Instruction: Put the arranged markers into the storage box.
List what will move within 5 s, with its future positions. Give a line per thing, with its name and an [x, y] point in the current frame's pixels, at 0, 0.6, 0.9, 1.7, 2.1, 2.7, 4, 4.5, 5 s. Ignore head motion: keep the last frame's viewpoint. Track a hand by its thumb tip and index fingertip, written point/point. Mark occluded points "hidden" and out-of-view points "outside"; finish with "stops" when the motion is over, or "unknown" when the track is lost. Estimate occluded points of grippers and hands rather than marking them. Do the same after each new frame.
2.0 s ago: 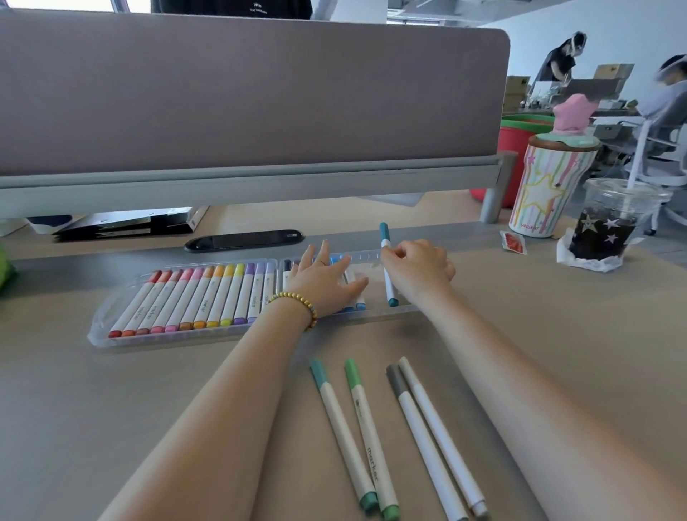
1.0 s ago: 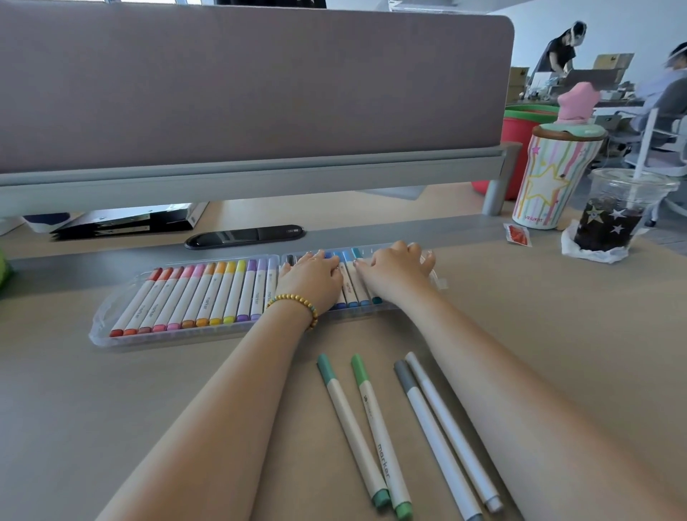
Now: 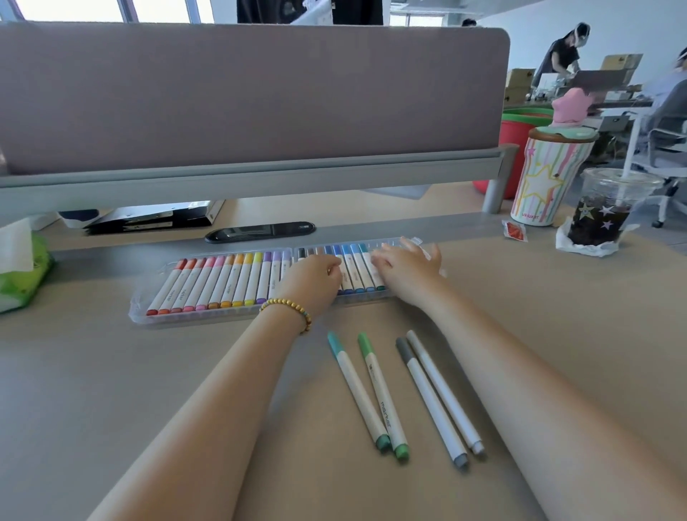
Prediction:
mint-capped marker: [359, 391] [361, 385] [326, 384] [298, 349] [331, 286] [378, 249] [382, 268] [376, 268] [374, 268]
green-capped marker: [383, 396] [383, 396] [383, 396] [374, 382] [404, 304] [421, 241] [419, 252] [414, 252] [386, 267]
left hand: [334, 264]/[340, 262] [360, 337]/[319, 336] [334, 357]/[306, 358] [293, 314]/[288, 356] [344, 258]/[335, 297] [381, 235]/[362, 254] [379, 268]/[374, 248] [369, 263]/[367, 246] [362, 262]/[362, 246]
right hand: [378, 253]/[366, 258] [418, 297]/[402, 305] [407, 313]/[389, 315] [356, 356]/[383, 358] [394, 281]/[409, 310] [423, 222]/[426, 249] [418, 234]/[424, 259] [410, 234]/[419, 261] [377, 248]/[392, 251]

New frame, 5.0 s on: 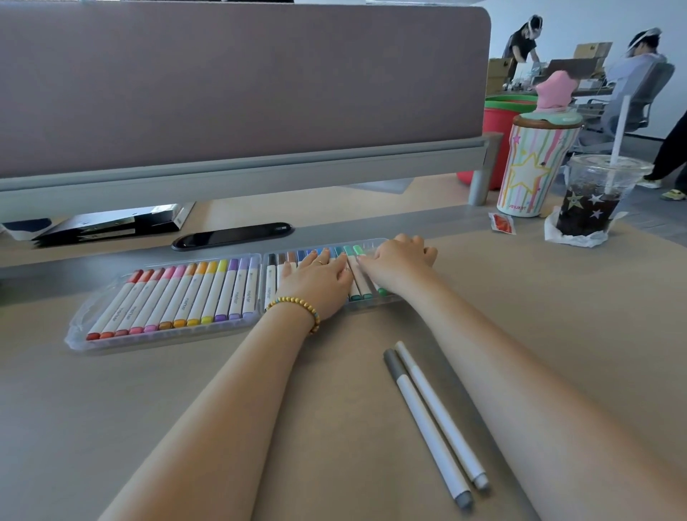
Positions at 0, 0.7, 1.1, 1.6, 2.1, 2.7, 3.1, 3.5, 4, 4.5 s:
gray-capped marker: [427, 428] [427, 428] [427, 428] [427, 428] [398, 422] [364, 432] [370, 343] [377, 266] [382, 263] [390, 264]
white-capped marker: [441, 414] [441, 414] [441, 414] [441, 414] [438, 409] [436, 380] [438, 341] [423, 268] [416, 250] [426, 246]
left hand: [344, 266]/[344, 248] [342, 266]/[342, 248] [347, 289]/[345, 291] [413, 368]/[362, 316] [380, 347]/[346, 339] [366, 375]/[336, 399] [367, 293]/[352, 317] [374, 237]/[352, 268] [380, 246]/[351, 261] [388, 250]/[366, 228]
right hand: [360, 250]/[376, 251] [356, 261]/[353, 255] [386, 253]/[374, 246] [434, 325]/[424, 309] [416, 358]/[445, 382] [423, 367]/[438, 353] [423, 324]/[445, 347] [419, 257]/[432, 281] [412, 239]/[419, 261] [426, 234]/[429, 257]

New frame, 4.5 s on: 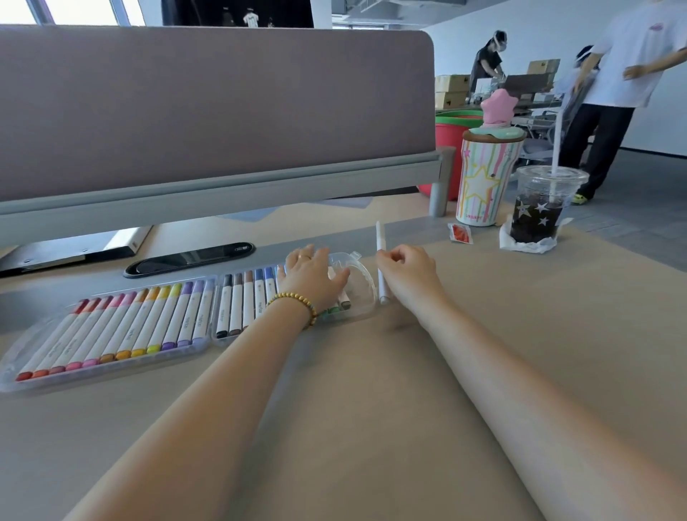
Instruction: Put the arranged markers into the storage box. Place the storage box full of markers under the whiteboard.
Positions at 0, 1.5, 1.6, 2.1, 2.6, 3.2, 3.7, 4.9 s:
gray-capped marker: [338, 285] [315, 282] [315, 282] [315, 282] [315, 282] [315, 282] hidden hidden
white-capped marker: [381, 262] [355, 281] [353, 281] [346, 281] [345, 281] [345, 281] hidden hidden
clear plastic marker storage box: [214, 314] [214, 314] [214, 314] [214, 314] [213, 311] [224, 303] [174, 323] [216, 321]
left hand: [346, 267]/[325, 246] [317, 277]/[319, 271] [317, 276]/[319, 267] [316, 280]/[321, 285] [61, 336]/[47, 315] [40, 300]/[39, 286] [28, 177]/[148, 199] [126, 228]/[103, 166]
right hand: [381, 250]/[385, 273] [344, 256]/[336, 258] [337, 269]/[333, 278] [339, 273]/[335, 259] [366, 277]/[372, 265] [377, 243]/[388, 229] [227, 223]/[228, 173] [265, 194]/[268, 162]

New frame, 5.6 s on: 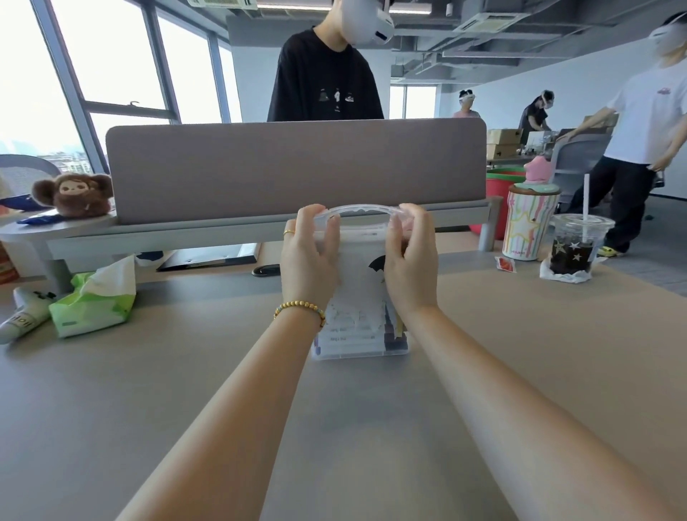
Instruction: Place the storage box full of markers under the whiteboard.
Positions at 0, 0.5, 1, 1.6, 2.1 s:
clear plastic marker storage box: [361, 284] [402, 286] outside hidden hidden
left hand: [331, 215]/[327, 209] [311, 241]/[318, 245] outside outside unknown
right hand: [395, 217]/[397, 209] [462, 302]/[447, 304] outside unknown

